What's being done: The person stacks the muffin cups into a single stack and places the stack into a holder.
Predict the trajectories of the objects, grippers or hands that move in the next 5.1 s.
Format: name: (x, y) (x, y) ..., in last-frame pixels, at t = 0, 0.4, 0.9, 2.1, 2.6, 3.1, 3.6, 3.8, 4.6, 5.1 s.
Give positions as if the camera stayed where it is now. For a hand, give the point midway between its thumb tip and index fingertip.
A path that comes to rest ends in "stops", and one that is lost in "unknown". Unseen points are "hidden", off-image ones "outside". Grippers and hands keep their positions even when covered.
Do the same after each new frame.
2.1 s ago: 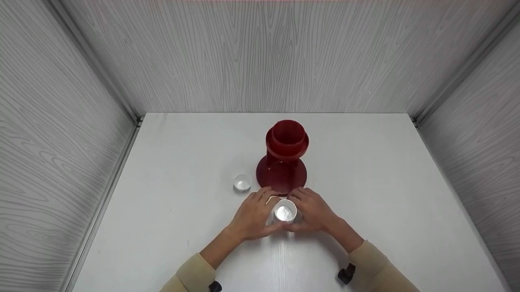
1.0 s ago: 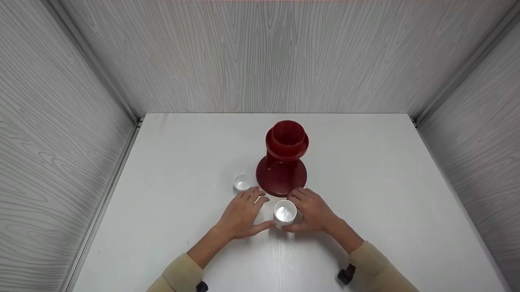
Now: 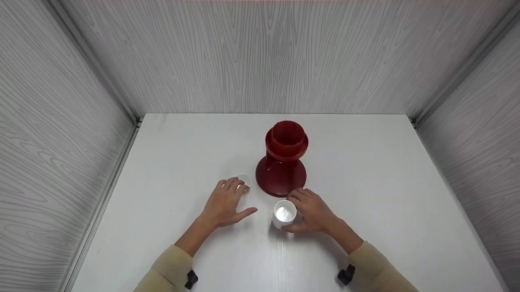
white muffin cup: (243, 182) (243, 182) (243, 182) (242, 184) (242, 185) (246, 188) (248, 190) (251, 191) (259, 195) (263, 196)
left hand: (249, 194) (243, 185) (242, 179) (239, 178) (239, 180) (243, 182) (246, 184) (248, 185) (258, 189) (262, 191)

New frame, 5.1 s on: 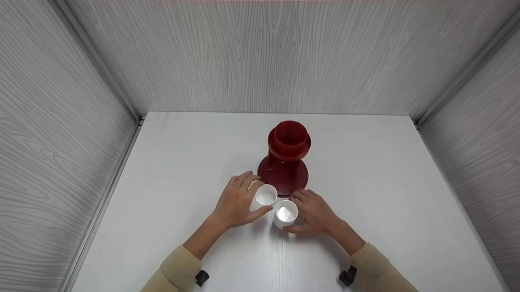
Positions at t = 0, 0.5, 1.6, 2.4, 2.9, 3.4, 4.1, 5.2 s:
white muffin cup: (265, 196) (271, 199) (283, 204) (284, 208) (285, 210) stops
left hand: (264, 191) (270, 194) (282, 200) (284, 204) (284, 205) (285, 206) (282, 207) (275, 213)

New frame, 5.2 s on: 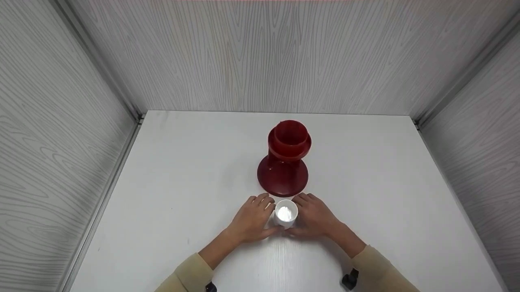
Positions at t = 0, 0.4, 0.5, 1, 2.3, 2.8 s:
white muffin cup: (286, 212) (287, 212) (287, 212) (286, 210) (293, 196) (294, 190)
stack of white muffin cups: (285, 215) (286, 215) (286, 215) (285, 212) (292, 199) (293, 192)
left hand: (275, 212) (276, 212) (276, 212) (276, 210) (281, 198) (282, 190)
right hand: (281, 212) (282, 212) (282, 212) (282, 210) (289, 198) (289, 191)

